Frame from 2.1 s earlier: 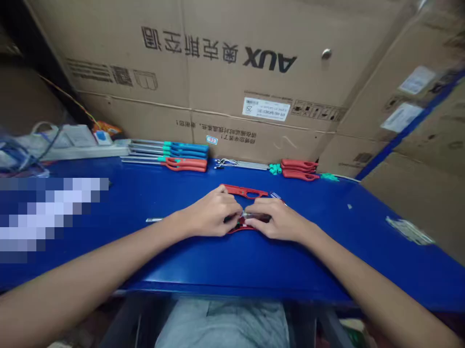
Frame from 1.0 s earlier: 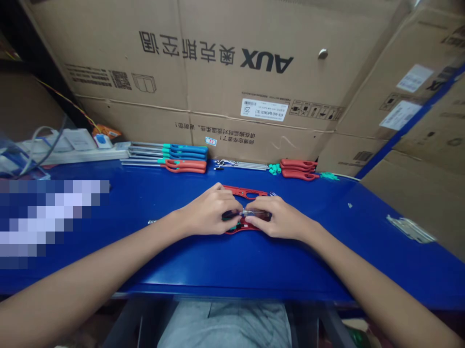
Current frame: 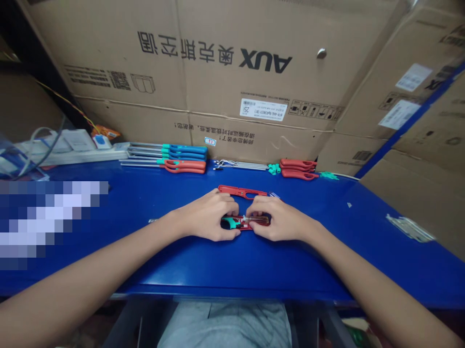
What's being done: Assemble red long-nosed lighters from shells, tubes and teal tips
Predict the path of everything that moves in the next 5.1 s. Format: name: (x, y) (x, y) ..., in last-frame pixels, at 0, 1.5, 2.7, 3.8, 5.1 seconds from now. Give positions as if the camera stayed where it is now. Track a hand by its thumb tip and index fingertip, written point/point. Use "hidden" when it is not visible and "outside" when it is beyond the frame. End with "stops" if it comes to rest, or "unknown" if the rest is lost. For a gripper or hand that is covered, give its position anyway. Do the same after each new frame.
left hand: (237, 233)/(234, 221) (237, 233)/(238, 222) (240, 231)/(243, 226) (229, 217)/(230, 222) (234, 228)/(226, 224)

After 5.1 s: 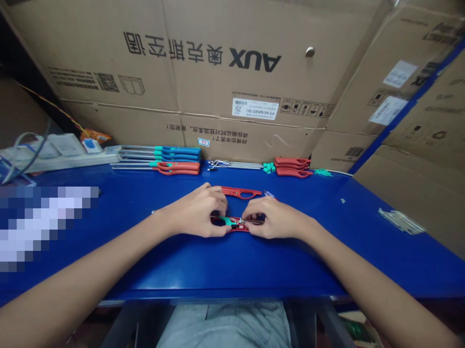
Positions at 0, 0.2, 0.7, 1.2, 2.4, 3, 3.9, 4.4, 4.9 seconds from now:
left hand: (229, 229)/(221, 225) (228, 231)/(219, 224) (234, 231)/(233, 224) (237, 231)/(239, 231) (236, 231)/(246, 224) (236, 231)/(247, 213) (230, 200)/(235, 185) (230, 196)/(224, 194) (241, 194)/(234, 193)
right hand: (249, 227)/(245, 227) (249, 226)/(244, 227) (248, 226)/(244, 227) (248, 226)/(244, 227) (254, 208)/(251, 205) (252, 200)/(248, 198) (257, 186)/(250, 188) (254, 186)/(258, 177) (236, 217)/(235, 205)

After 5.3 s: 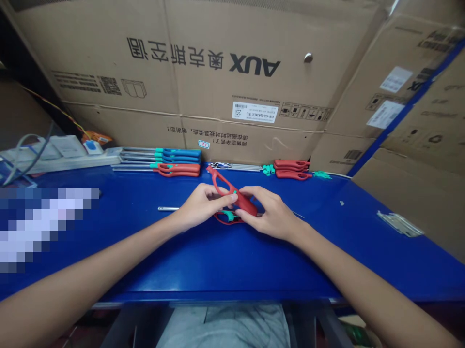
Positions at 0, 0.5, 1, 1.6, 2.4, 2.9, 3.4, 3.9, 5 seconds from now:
red lighter cover shell: (235, 194) (245, 195) (243, 206) (241, 210) (242, 210) stops
left hand: (241, 199)/(236, 206) (226, 188)/(222, 187) (213, 207)/(212, 205) (214, 212)/(216, 213) (217, 213)/(218, 213) (214, 212)/(216, 214) (211, 214)/(211, 214) stops
right hand: (241, 212)/(239, 194) (253, 207)/(249, 195) (253, 215)/(245, 205) (252, 219)/(244, 207) (253, 218)/(247, 209) (252, 219)/(246, 209) (250, 225)/(244, 211) stops

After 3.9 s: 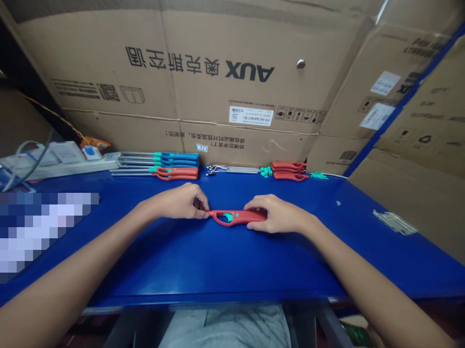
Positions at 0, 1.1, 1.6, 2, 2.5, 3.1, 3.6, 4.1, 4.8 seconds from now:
right hand: (249, 227)/(244, 213) (250, 227)/(244, 213) (247, 228)/(243, 213) (251, 223)/(245, 213) (250, 223)/(243, 214) (251, 220)/(244, 214) (249, 219)/(243, 213) (249, 216)/(242, 214) (249, 220)/(242, 214)

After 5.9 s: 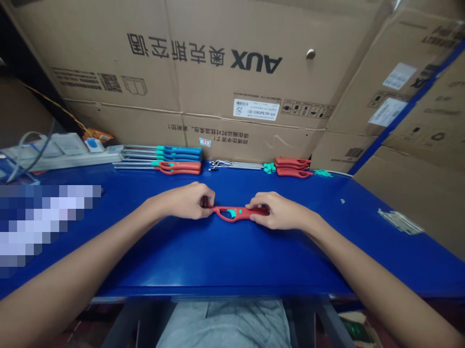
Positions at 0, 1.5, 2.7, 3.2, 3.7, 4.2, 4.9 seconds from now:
red lighter body with metal tube and teal trigger: (240, 217) (240, 205) (238, 202) (239, 195) (239, 205) stops
red lighter cover shell: (241, 212) (240, 202) (238, 200) (239, 193) (241, 205) stops
left hand: (213, 213)/(211, 213) (218, 195)/(228, 200) (215, 188)/(224, 193) (223, 192)/(231, 185) (236, 202)/(242, 200) (237, 204)/(243, 202) (238, 206)/(243, 206)
right hand: (255, 217)/(246, 212) (243, 220)/(234, 210) (240, 220)/(231, 194) (243, 205)/(239, 203) (233, 219)/(226, 194) (226, 216)/(226, 196) (228, 219)/(225, 195)

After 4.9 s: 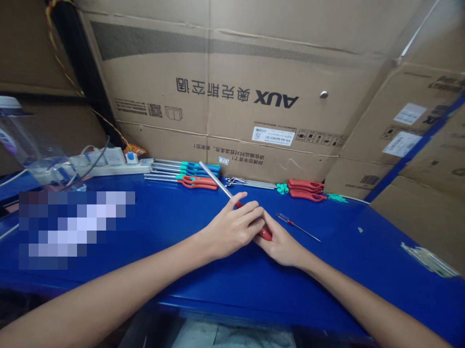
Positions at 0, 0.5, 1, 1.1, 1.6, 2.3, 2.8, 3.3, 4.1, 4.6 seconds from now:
red lighter body with metal tube and teal trigger: (257, 225) (259, 228) (258, 229) (260, 228) (259, 233) stops
red lighter cover shell: (259, 226) (260, 228) (258, 225) (261, 225) (260, 231) (261, 231) (261, 231) (261, 231) (261, 230) (263, 217)
left hand: (257, 224)/(261, 224) (257, 225)/(261, 227) (251, 230)/(250, 220) (245, 234)/(245, 223) (236, 228)/(240, 228) (238, 227)/(244, 227) (238, 226)/(245, 222) (236, 226)/(242, 229) (236, 227)/(245, 216) (237, 229)/(238, 222)
right hand: (247, 236)/(243, 213) (247, 238)/(243, 214) (262, 227)/(260, 226) (264, 226)/(263, 226) (251, 242)/(249, 227) (251, 241)/(252, 229) (252, 241)/(252, 230) (251, 243)/(251, 229) (252, 242)/(247, 228) (257, 223)/(254, 216)

